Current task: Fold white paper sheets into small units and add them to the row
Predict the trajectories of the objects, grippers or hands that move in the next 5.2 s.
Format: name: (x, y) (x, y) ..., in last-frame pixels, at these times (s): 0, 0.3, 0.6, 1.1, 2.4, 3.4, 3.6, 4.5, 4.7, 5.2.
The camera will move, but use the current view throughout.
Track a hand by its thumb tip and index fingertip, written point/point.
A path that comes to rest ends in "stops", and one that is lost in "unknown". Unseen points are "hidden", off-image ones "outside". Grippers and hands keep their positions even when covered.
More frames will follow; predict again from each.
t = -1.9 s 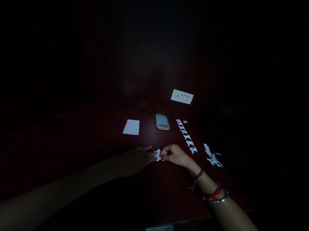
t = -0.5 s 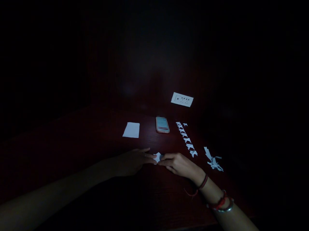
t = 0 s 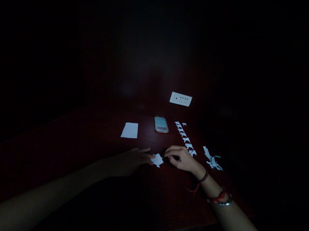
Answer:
left hand: (137, 162)/(155, 164) (141, 162)/(155, 164) (141, 163)/(157, 164) (145, 165)/(159, 164) (145, 166)/(160, 165) (144, 164)/(160, 166) (144, 164)/(161, 165) (145, 164)/(160, 164) (148, 164)/(161, 163) (152, 164)/(161, 162)
right hand: (170, 159)/(163, 159) (165, 167)/(159, 162) (165, 166)/(159, 163) (163, 164)/(160, 162) (164, 160)/(162, 161) (173, 164)/(167, 165) (172, 152)/(166, 151) (162, 156)/(158, 156) (163, 157)/(158, 158) (163, 159)/(160, 160)

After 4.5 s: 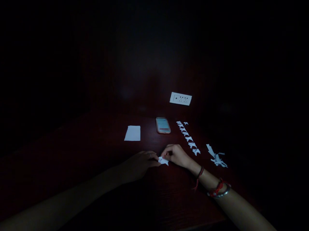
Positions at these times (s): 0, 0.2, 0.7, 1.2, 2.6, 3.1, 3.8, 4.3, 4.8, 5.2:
left hand: (148, 165)/(162, 165) (151, 165)/(163, 164) (154, 165)/(164, 163) (152, 167)/(163, 164) (147, 158)/(158, 153) (148, 158)/(157, 156) (150, 167)/(162, 166) (143, 147)/(149, 150) (144, 149)/(150, 151) (144, 150)/(150, 152)
right hand: (164, 157)/(161, 157) (165, 158)/(160, 159) (165, 160)/(163, 160) (166, 162)/(162, 163) (171, 161)/(162, 158) (169, 159)/(162, 156) (169, 163)/(162, 162) (166, 158)/(165, 155) (165, 160)/(165, 153) (168, 165)/(166, 155)

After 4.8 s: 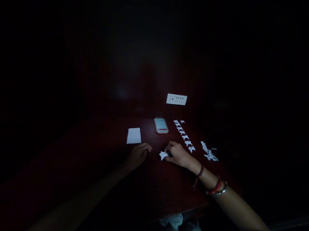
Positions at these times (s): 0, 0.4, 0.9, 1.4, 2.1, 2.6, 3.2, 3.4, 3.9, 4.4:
folded white paper star: (163, 155) (165, 159) (164, 158) (187, 154) (197, 141) (191, 124) (184, 122) stops
left hand: (146, 151)/(151, 152) (145, 152)/(151, 153) (145, 152)/(151, 154) (160, 157)/(167, 156) (180, 144)/(183, 142) (176, 128)/(178, 125) (175, 125)/(175, 121) stops
right hand: (165, 159)/(164, 152) (168, 163)/(165, 155) (168, 163)/(165, 155) (190, 157)/(186, 152) (200, 143)/(197, 139) (193, 126)/(190, 124) (186, 124)/(183, 122) (185, 125)/(182, 123) (185, 125)/(182, 123) (189, 124)/(186, 122)

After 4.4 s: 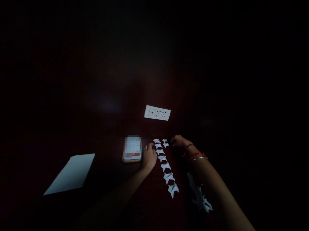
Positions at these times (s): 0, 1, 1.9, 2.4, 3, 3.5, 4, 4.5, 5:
white paper sheet: (72, 173) (72, 173) (71, 175) (94, 162) (94, 216) (100, 230) outside outside outside
left hand: (152, 150)/(154, 145) (54, 210)/(75, 196) (46, 190)/(58, 182) (41, 190)/(50, 167) (58, 214)/(76, 191) outside/(81, 223) outside/(66, 217) outside/(72, 226) outside
right hand: (174, 146)/(170, 143) (125, 191)/(122, 188) (69, 190)/(66, 191) (103, 163)/(101, 163) (118, 228)/outside (126, 212)/(117, 209) outside/(100, 217) outside/(103, 208) (106, 224)/(105, 209)

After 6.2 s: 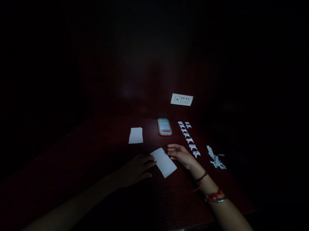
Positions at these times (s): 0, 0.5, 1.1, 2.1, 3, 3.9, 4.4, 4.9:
white paper sheet: (164, 162) (165, 163) (164, 167) (161, 170) (162, 171) (162, 171) (161, 172) (158, 169)
left hand: (152, 175)/(158, 163) (151, 174)/(158, 164) (151, 171)/(156, 161) (146, 172)/(154, 166) (146, 168)/(154, 161) (144, 167)/(154, 161) (144, 168)/(154, 162) (148, 168)/(149, 164)
right hand: (169, 153)/(168, 146) (166, 155)/(164, 148) (163, 162)/(157, 160) (160, 167)/(154, 164) (160, 169)/(154, 166) (158, 170)/(153, 163) (165, 173)/(163, 168) (167, 170)/(168, 159)

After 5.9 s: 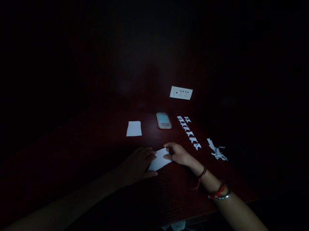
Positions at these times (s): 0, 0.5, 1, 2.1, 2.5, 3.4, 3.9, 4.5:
white paper sheet: (159, 159) (159, 156) (160, 157) (155, 155) stops
left hand: (156, 173)/(158, 158) (147, 156)/(155, 148) (149, 160)/(156, 155) (149, 158)/(149, 161) (147, 159)/(147, 156) (147, 161)/(152, 161) (143, 165)/(153, 163) (139, 165)/(148, 166)
right hand: (165, 158)/(163, 148) (166, 157)/(164, 147) (166, 158)/(164, 149) (165, 159)/(160, 159) (166, 159)/(162, 161) (163, 163)/(154, 161) (161, 164)/(154, 162) (175, 158)/(172, 159)

